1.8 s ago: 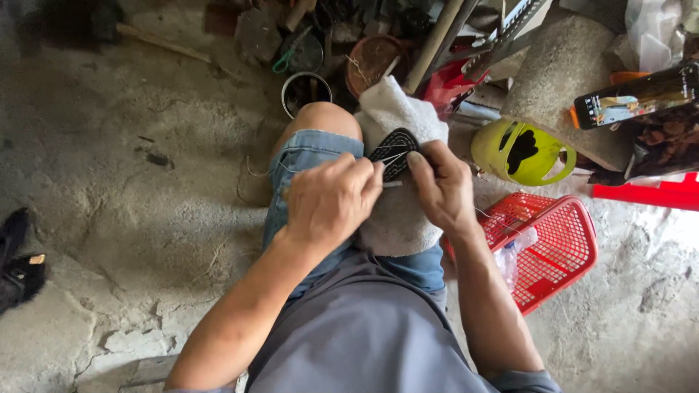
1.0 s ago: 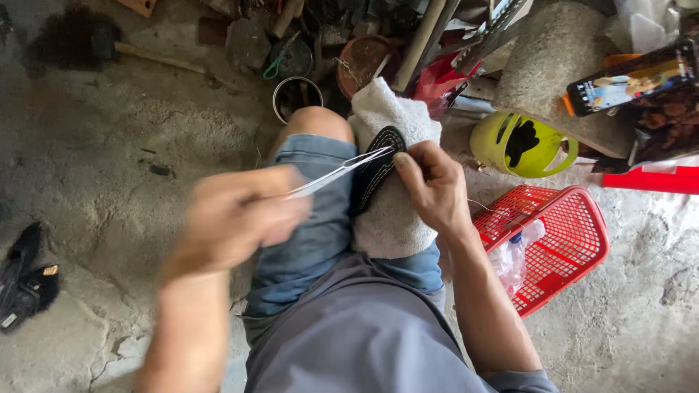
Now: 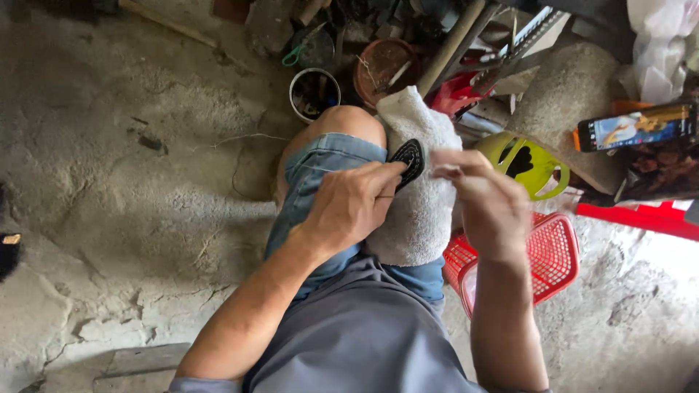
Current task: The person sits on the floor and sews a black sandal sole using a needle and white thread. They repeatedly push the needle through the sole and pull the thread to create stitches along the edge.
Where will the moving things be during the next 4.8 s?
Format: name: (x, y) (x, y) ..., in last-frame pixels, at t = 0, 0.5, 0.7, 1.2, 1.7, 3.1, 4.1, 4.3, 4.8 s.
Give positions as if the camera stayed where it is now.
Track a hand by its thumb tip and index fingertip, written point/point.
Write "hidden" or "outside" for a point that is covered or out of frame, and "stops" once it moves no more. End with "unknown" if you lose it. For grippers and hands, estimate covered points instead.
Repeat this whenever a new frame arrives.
black sole with white stitching: (404, 166) (413, 168) (412, 168) (420, 210) (414, 208) (411, 209) (379, 170) (374, 157) (379, 155)
wooden-handled sewing awl needle: (371, 196) (397, 194) (399, 192) (412, 185) (427, 177) hidden (355, 140) (346, 142) (353, 140)
white thread: (306, 168) (316, 170) (319, 170) (390, 170) (374, 158) (374, 158) (413, 142) (416, 141) (412, 158)
left hand: (390, 182)/(406, 168) (410, 181)/(426, 172) (410, 178)/(426, 170) (368, 195)/(388, 162) (413, 188)/(440, 173) (418, 159)/(446, 162) (370, 139)/(388, 138) (366, 141)/(385, 139) (369, 138)/(382, 139)
right hand: (444, 183)/(442, 191) (415, 191)/(431, 196) (414, 191)/(428, 196) (463, 182)/(456, 184) (442, 183)/(447, 179) (435, 183)/(442, 173) (411, 148)/(412, 137) (422, 153)/(424, 146) (419, 168)/(413, 159)

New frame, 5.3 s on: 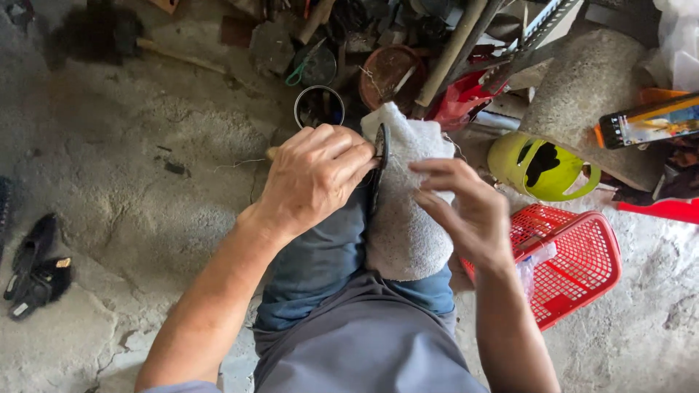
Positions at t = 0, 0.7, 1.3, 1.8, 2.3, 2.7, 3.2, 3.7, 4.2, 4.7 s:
black sole with white stitching: (377, 175) (383, 174) (384, 171) (384, 161) (378, 174) (398, 150) (388, 167) (384, 167) (396, 159) (423, 159)
wooden-handled sewing awl needle: (328, 156) (335, 154) (292, 163) (344, 168) (332, 226) (376, 175) (84, 256) (225, 233) (363, 210) (405, 211)
white thread: (402, 159) (402, 159) (349, 161) (390, 173) (363, 187) (298, 171) (256, 185) (302, 175) (305, 168) (324, 168)
left hand: (374, 153)/(370, 159) (384, 160)/(369, 160) (331, 181)/(287, 179) (376, 155)/(368, 145) (367, 200)/(341, 227) (382, 152)/(386, 150) (70, 224)/(85, 257) (213, 179)/(211, 168) (380, 182)/(398, 173) (408, 186)/(430, 168)
right hand: (416, 198)/(416, 191) (418, 178)/(401, 149) (430, 171)/(412, 161) (383, 183)/(413, 120) (386, 183)/(383, 133) (397, 182)/(428, 123) (462, 181)/(460, 165) (394, 174)/(393, 163) (472, 189)/(463, 200) (417, 188)/(438, 184)

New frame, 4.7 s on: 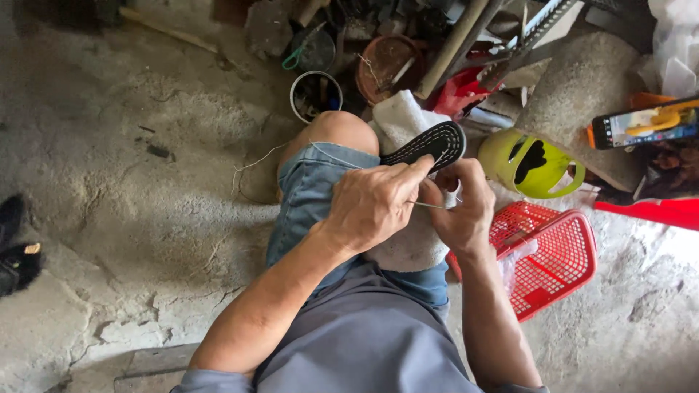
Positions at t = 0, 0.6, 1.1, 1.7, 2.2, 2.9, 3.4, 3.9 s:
black sole with white stitching: (426, 151) (425, 152) (415, 243) (418, 240) (449, 273) (449, 273) (442, 273) (443, 272)
wooden-handled sewing awl needle: (410, 202) (394, 197) (397, 250) (388, 223) (427, 241) (437, 232) hidden hidden
white thread: (328, 155) (324, 158) (329, 177) (339, 184) stops
left hand: (413, 177)/(437, 159) (414, 175)/(436, 164) (401, 233)/(425, 211) (381, 234)/(394, 216) (412, 254)/(437, 241) (414, 247)/(438, 237) (417, 241)/(443, 224) (424, 227)/(450, 220)
right hand: (419, 179)/(439, 176) (421, 178)/(430, 177) (428, 230)/(429, 240) (427, 236)/(432, 221) (451, 260)/(444, 233) (452, 260)/(444, 237) (445, 250)/(458, 260) (447, 248)/(453, 252)

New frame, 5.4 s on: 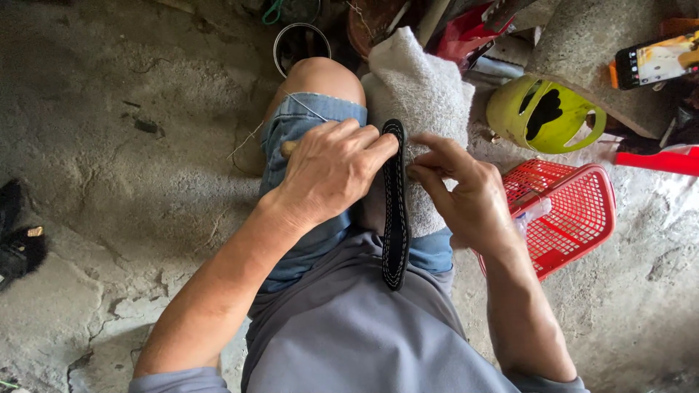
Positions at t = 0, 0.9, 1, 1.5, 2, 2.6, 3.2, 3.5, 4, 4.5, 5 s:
black sole with white stitching: (394, 204) (394, 193) (389, 189) (396, 190) (387, 216) (417, 226) (426, 224) (432, 224) (396, 212) stops
wooden-handled sewing awl needle: (339, 147) (270, 159) (267, 162) (336, 156) (367, 213) (372, 179) (364, 172) (378, 168) (372, 179) (366, 189) (361, 199)
white thread: (309, 109) (346, 147) (349, 143) (363, 126) (358, 134) (340, 130) (342, 129) (346, 126) (264, 174) (280, 165) (311, 166)
left hand: (379, 146)/(391, 146) (353, 171)/(290, 133) (330, 171)/(267, 150) (356, 155)/(350, 155) (379, 194)/(367, 196) (391, 157)/(392, 144) (388, 153)/(384, 163) (399, 156)/(403, 159) (177, 213)/(189, 205) (116, 166)/(111, 172) (369, 187)/(375, 162)
right hand: (416, 172)/(416, 137) (417, 166)/(401, 132) (413, 167)/(417, 119) (405, 225)/(419, 180) (394, 234)/(395, 194) (432, 242)/(430, 203) (446, 242)/(452, 206) (451, 249)/(459, 209) (406, 226)/(408, 193) (616, 222)/(582, 255) (417, 309)/(432, 207)

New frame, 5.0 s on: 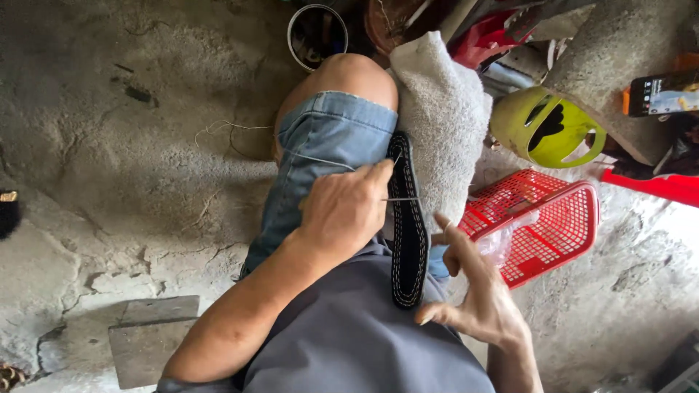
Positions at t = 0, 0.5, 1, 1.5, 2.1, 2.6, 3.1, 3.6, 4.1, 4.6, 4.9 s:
black sole with white stitching: (407, 221) (411, 218) (485, 196) (503, 192) (504, 198) (468, 221) (417, 223) (384, 198) (378, 199) (373, 201) (381, 195)
wooden-handled sewing awl needle: (371, 201) (383, 193) (400, 186) (422, 176) (436, 165) (422, 156) (408, 148) (352, 151) (343, 155) (336, 155) (341, 154)
white thread: (322, 162) (323, 162) (324, 161) (364, 150) (364, 150) (364, 150) (364, 150) (417, 161) (424, 171) (407, 161) (409, 163)
left hand: (381, 190)/(389, 165) (379, 183)/(382, 189) (412, 175)/(435, 149) (405, 201)/(431, 173) (415, 185)/(444, 165) (412, 170)/(449, 150) (406, 153)/(426, 139) (374, 154)/(387, 155) (375, 156)/(391, 152) (373, 156)/(386, 152) (379, 153)/(389, 149)
right hand: (422, 318)/(443, 216) (410, 325)/(426, 246) (435, 202)/(439, 197) (484, 186)/(472, 185) (485, 189)/(476, 186) (458, 208)/(478, 188) (418, 219)/(422, 189) (501, 178)/(491, 173) (437, 211)/(434, 202) (405, 171)/(406, 147) (416, 175)/(409, 138)

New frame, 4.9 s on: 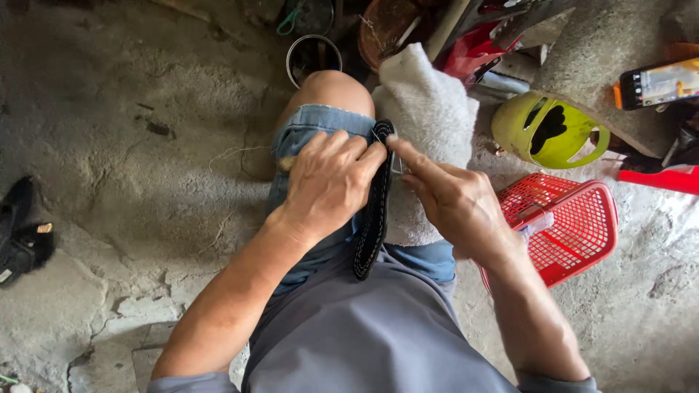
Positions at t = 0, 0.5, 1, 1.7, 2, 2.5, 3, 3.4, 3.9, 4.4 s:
black sole with white stitching: (375, 201) (381, 207) (384, 202) (386, 218) (392, 217) (445, 235) (477, 246) (470, 265) (404, 227) (403, 231)
wooden-handled sewing awl needle: (333, 164) (291, 164) (331, 175) (332, 193) (332, 201) (332, 215) (344, 216) (354, 217) (87, 258) hidden
white thread: (395, 167) (359, 159) (383, 152) (360, 179) (362, 209) (384, 182) (494, 253) (417, 188) (282, 196) (228, 201)
left hand: (369, 160)/(378, 156) (360, 178)/(313, 168) (356, 168)/(350, 173) (380, 219)/(366, 226) (357, 249)/(333, 276) (357, 185)/(346, 205) (447, 308)/(485, 305) (410, 197)/(416, 176) (128, 244)/(141, 247) unknown
right hand: (403, 178)/(393, 144) (414, 177)/(400, 155) (415, 227)/(410, 195) (393, 230)/(389, 186) (392, 214)/(392, 174) (454, 236)/(450, 197) (500, 249)/(488, 222) (493, 266)/(477, 246) (419, 224)/(418, 220) (501, 216)/(486, 200)

